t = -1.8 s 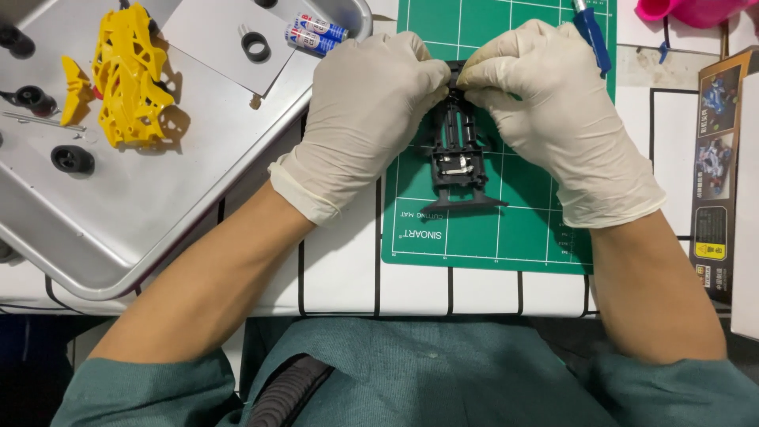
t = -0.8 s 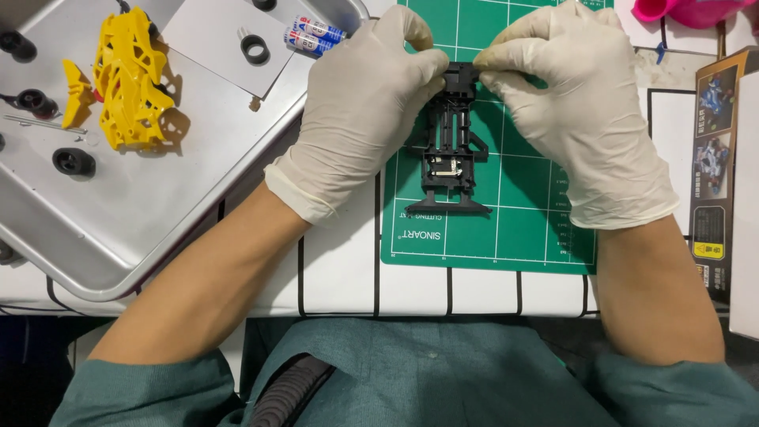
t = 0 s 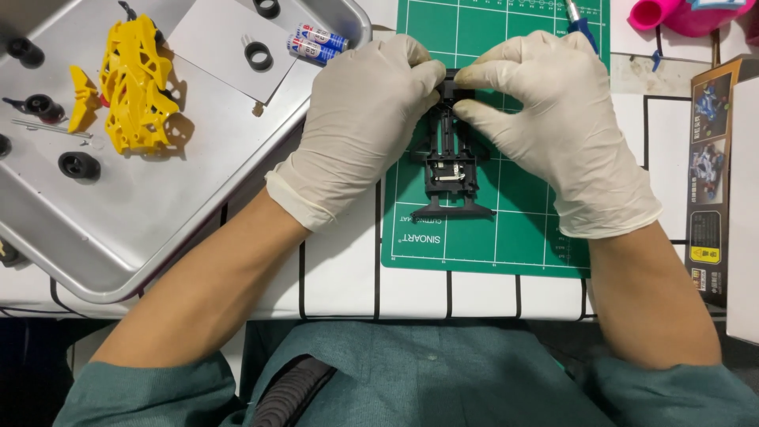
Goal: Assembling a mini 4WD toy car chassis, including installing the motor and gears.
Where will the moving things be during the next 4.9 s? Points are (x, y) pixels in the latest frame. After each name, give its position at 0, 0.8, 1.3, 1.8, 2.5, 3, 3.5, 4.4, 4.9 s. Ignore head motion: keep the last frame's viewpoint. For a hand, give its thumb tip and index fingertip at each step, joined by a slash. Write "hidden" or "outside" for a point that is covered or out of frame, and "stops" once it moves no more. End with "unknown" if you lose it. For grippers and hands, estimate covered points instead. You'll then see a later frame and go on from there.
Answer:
black toy car chassis: (449, 148) (450, 147) (451, 144) (450, 146) (451, 144) (451, 145) (450, 164) (451, 130) (454, 128)
small silver and blue motor: hidden hidden (527, 70) (527, 70) (528, 68) (496, 95) (466, 147) hidden hidden
left hand: (425, 84)/(415, 84) (399, 84)/(418, 77) (415, 55)/(399, 76) (434, 74)/(399, 89) (437, 80)/(403, 95) (439, 71)/(413, 88) (426, 138)/(435, 129) (444, 173)/(439, 166) (445, 174)/(436, 171)
right hand: (459, 108)/(460, 78) (481, 82)/(470, 67) (565, 10)/(553, 6) (516, 76)/(531, 39) (526, 80)/(524, 39) (515, 104)/(489, 63) (476, 162)/(468, 128) (458, 183)/(449, 162) (458, 179)/(448, 165)

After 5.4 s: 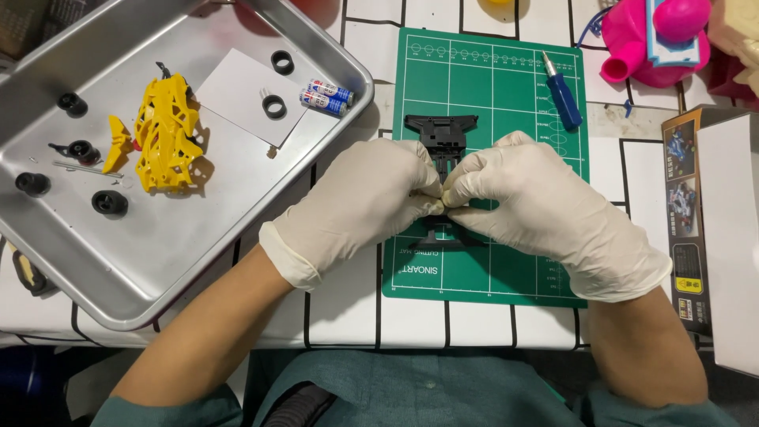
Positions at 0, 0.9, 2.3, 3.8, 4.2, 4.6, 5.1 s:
black toy car chassis: (444, 168) (446, 167) (445, 181) (438, 185) (439, 189) (438, 226) (440, 229)
left hand: (437, 208)/(432, 205) (441, 207)/(417, 211) (423, 191)/(426, 198) (429, 221)/(415, 167) (434, 212)/(429, 191) (431, 206)/(427, 208) (431, 213)/(426, 212)
right hand: (453, 217)/(454, 212) (452, 220)/(452, 214) (479, 194)/(457, 202) (439, 215)/(454, 178) (432, 216)/(435, 200) (445, 205)/(437, 201) (448, 204)/(444, 202)

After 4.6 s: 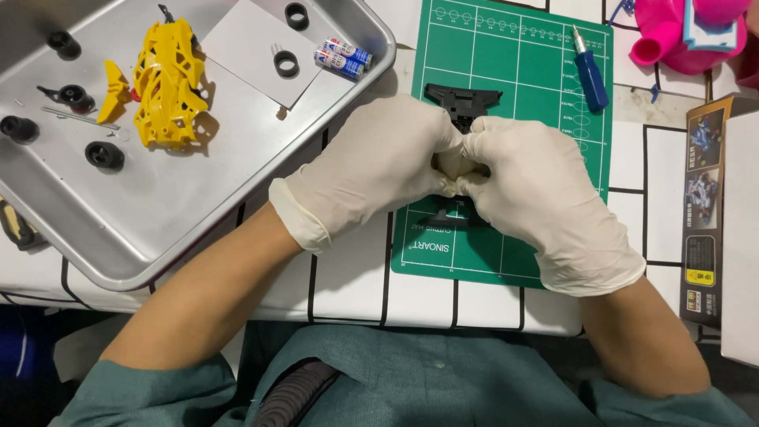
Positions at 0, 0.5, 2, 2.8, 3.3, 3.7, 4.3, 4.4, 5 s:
black toy car chassis: (455, 199) (458, 202) (462, 155) (462, 156) (463, 156) (469, 158) stops
yellow toy car body shell: (168, 83) (168, 83) (168, 83) (168, 83) (168, 83) (168, 83) (184, 80) (179, 77) (133, 32)
left hand: (450, 178)/(445, 179) (450, 186)/(445, 183) (441, 143)/(438, 104) (437, 147)/(431, 115) (439, 149)/(430, 119) (427, 119)/(428, 119) (212, 125)/(188, 6) (201, 141)/(169, 21) (131, 74)/(127, 2)
right hand: (463, 178)/(455, 174) (467, 177)/(462, 175) (470, 128)/(480, 105) (469, 121)/(476, 104) (472, 119)/(479, 104) (521, 79)/(507, 75) (525, 75)/(514, 59) (520, 77)/(512, 59) (515, 78)/(507, 65)

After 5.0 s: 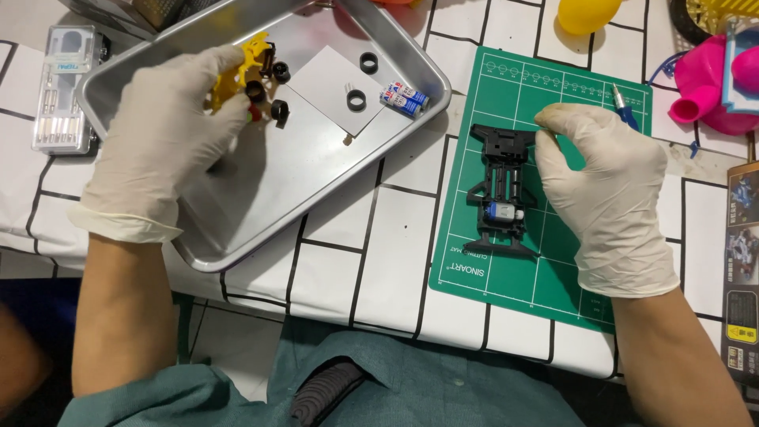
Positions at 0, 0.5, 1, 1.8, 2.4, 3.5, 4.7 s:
yellow toy car body shell: (237, 71) (211, 51) (240, 66) stops
small light green gear: hidden (245, 118) (245, 118) hidden hidden (164, 83) hidden
left hand: (237, 102)/(243, 51) (173, 76)/(196, 37) (209, 95)/(218, 69) (234, 114)/(238, 108) (255, 131)/(259, 118) (166, 92)/(183, 83) (160, 126)/(176, 112)
right hand: (548, 127)/(541, 116) (543, 129)/(537, 119) (543, 131)/(536, 122) (562, 124)/(554, 113) (573, 125)/(563, 108) (596, 107)/(597, 93) (591, 110)/(590, 101)

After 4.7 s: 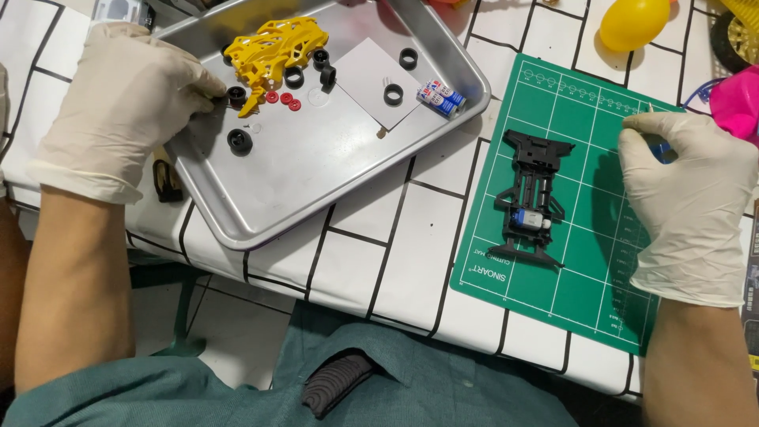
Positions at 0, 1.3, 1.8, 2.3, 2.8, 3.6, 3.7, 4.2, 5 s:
thin metal axle rod: hidden (230, 97) (269, 125) (343, 112) (503, 99) (572, 152) (580, 149) (605, 144) (588, 148)
black plastic wheel: (237, 96) (237, 96) (237, 96) (237, 96) (237, 96) (233, 69) (244, 59) (608, 144) (586, 142)
left hand: (196, 100)/(214, 88) (209, 118)/(218, 96) (236, 148)/(237, 124) (317, 110)/(330, 103) (225, 103)/(220, 64) (230, 82)/(234, 47) (247, 79)/(248, 39) (589, 152)/(608, 115) (584, 154)/(607, 114)
right hand: (632, 125)/(631, 116) (627, 132)/(622, 122) (523, 160)/(521, 146) (362, 119)/(345, 112) (526, 122)/(508, 116) (585, 166)/(578, 151) (594, 164)/(584, 150) (625, 152)/(616, 137) (609, 152)/(603, 144)

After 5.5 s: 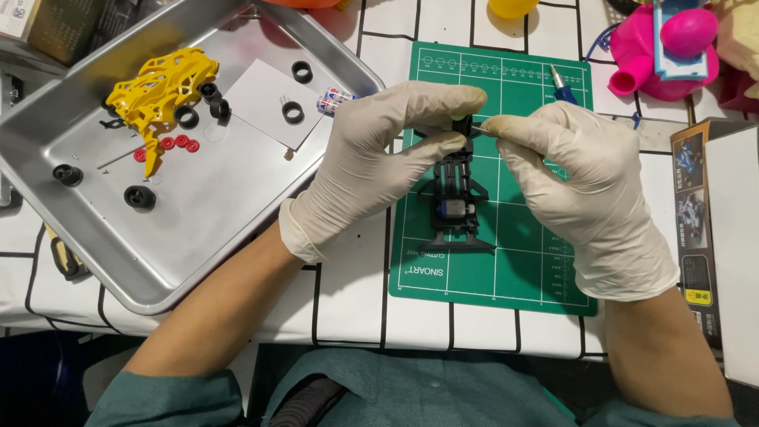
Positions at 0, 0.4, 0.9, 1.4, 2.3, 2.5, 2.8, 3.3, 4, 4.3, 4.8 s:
thin metal axle rod: (479, 129) (481, 139) (475, 143) (470, 150) hidden hidden hidden hidden hidden hidden hidden
black plastic wheel: (461, 126) (467, 142) hidden hidden hidden hidden hidden hidden hidden hidden hidden
left hand: (465, 137)/(474, 99) (460, 136)/(481, 117) (468, 145)/(476, 123) (463, 148)/(475, 130) (463, 151)/(472, 119) (463, 155)/(474, 124) (464, 149)/(475, 119) (467, 147)/(486, 113) (472, 143)/(489, 113) (472, 145)/(489, 114) (470, 151)/(491, 117)
right hand: (502, 134)/(493, 123) (493, 142)/(492, 140) (483, 146)/(482, 137) (481, 143)/(476, 141) (486, 134)/(475, 134) (494, 139)/(474, 135) (484, 146)/(480, 133) (478, 145)/(473, 139) (480, 144)/(479, 142) (477, 149)/(478, 151) (478, 155)/(478, 153)

